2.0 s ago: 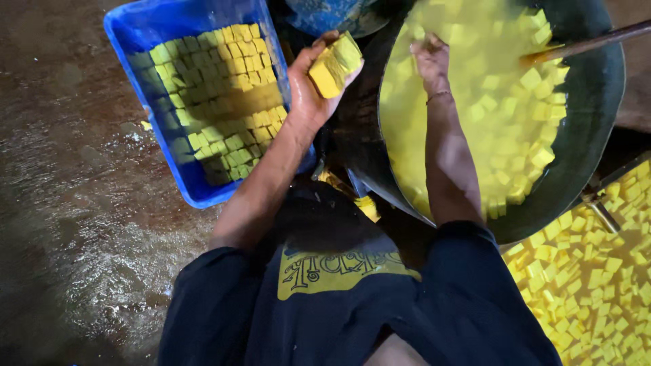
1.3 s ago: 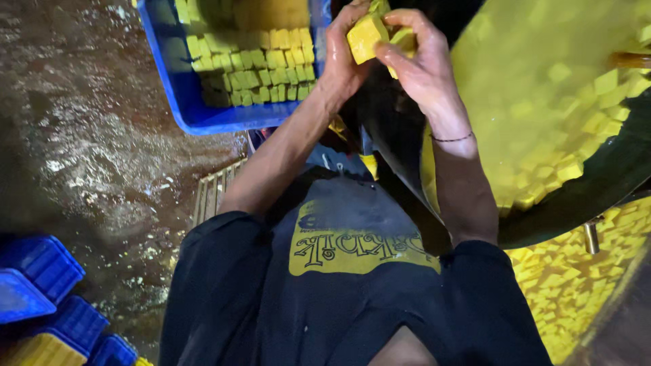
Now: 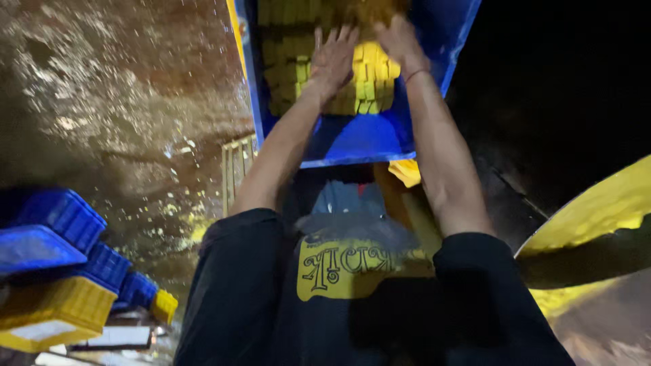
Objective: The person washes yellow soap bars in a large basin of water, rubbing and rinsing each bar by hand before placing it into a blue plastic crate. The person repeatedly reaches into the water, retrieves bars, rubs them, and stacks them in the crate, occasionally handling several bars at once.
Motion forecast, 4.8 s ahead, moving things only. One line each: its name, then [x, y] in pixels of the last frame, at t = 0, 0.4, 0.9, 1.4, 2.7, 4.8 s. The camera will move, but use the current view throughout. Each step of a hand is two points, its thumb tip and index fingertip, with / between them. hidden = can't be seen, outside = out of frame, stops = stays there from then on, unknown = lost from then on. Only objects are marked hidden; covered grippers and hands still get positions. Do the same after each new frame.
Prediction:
left hand: [349, 56]/[358, 14] [362, 49]/[365, 26] [355, 52]/[366, 10] [510, 143]/[530, 150] [606, 138]/[631, 118] unknown

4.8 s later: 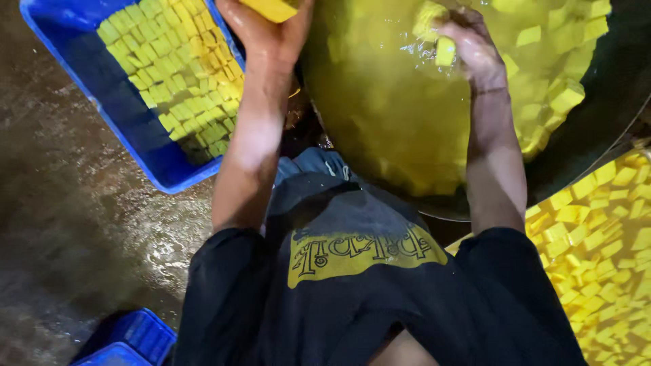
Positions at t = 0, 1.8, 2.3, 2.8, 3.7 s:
handful of yellow soap bars: [434, 30] [186, 89] hidden hidden hidden
right hand: [427, 21]/[424, 1] [174, 68]/[176, 77] [169, 90]/[178, 79] unknown

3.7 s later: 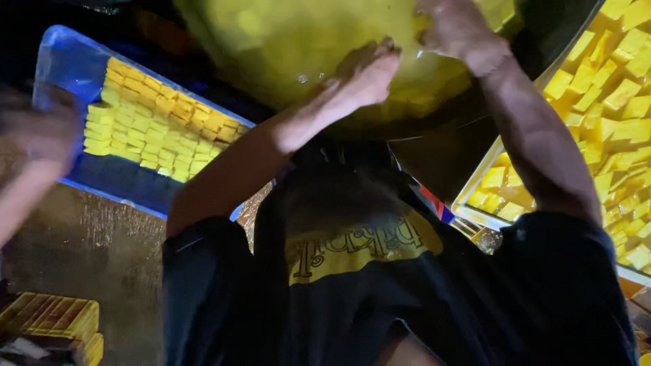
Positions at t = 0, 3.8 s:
right hand: [418, 39]/[419, 20] outside

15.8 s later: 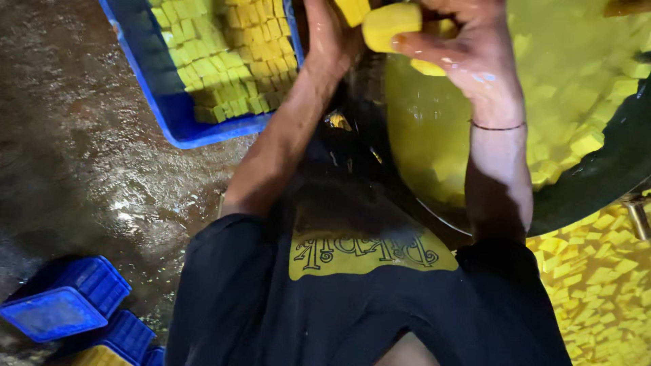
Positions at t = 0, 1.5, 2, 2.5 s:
left hand: outside [261, 60]/[263, 65] unknown
right hand: [403, 44]/[410, 18] [275, 87]/[283, 70] [451, 114]/[463, 97] [463, 120]/[463, 100]

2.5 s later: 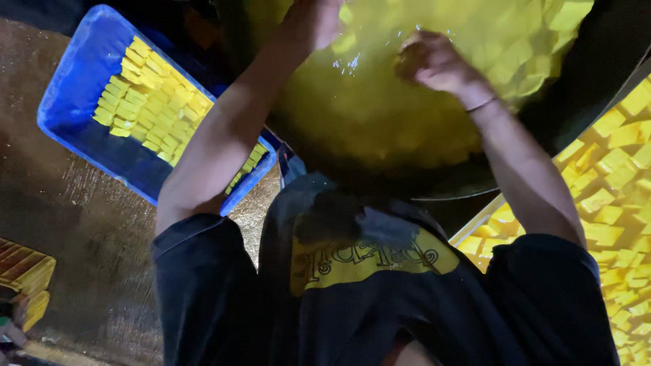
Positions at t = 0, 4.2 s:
left hand: outside [216, 66]/[237, 54]
right hand: [409, 73]/[399, 53] [231, 111]/[229, 95]

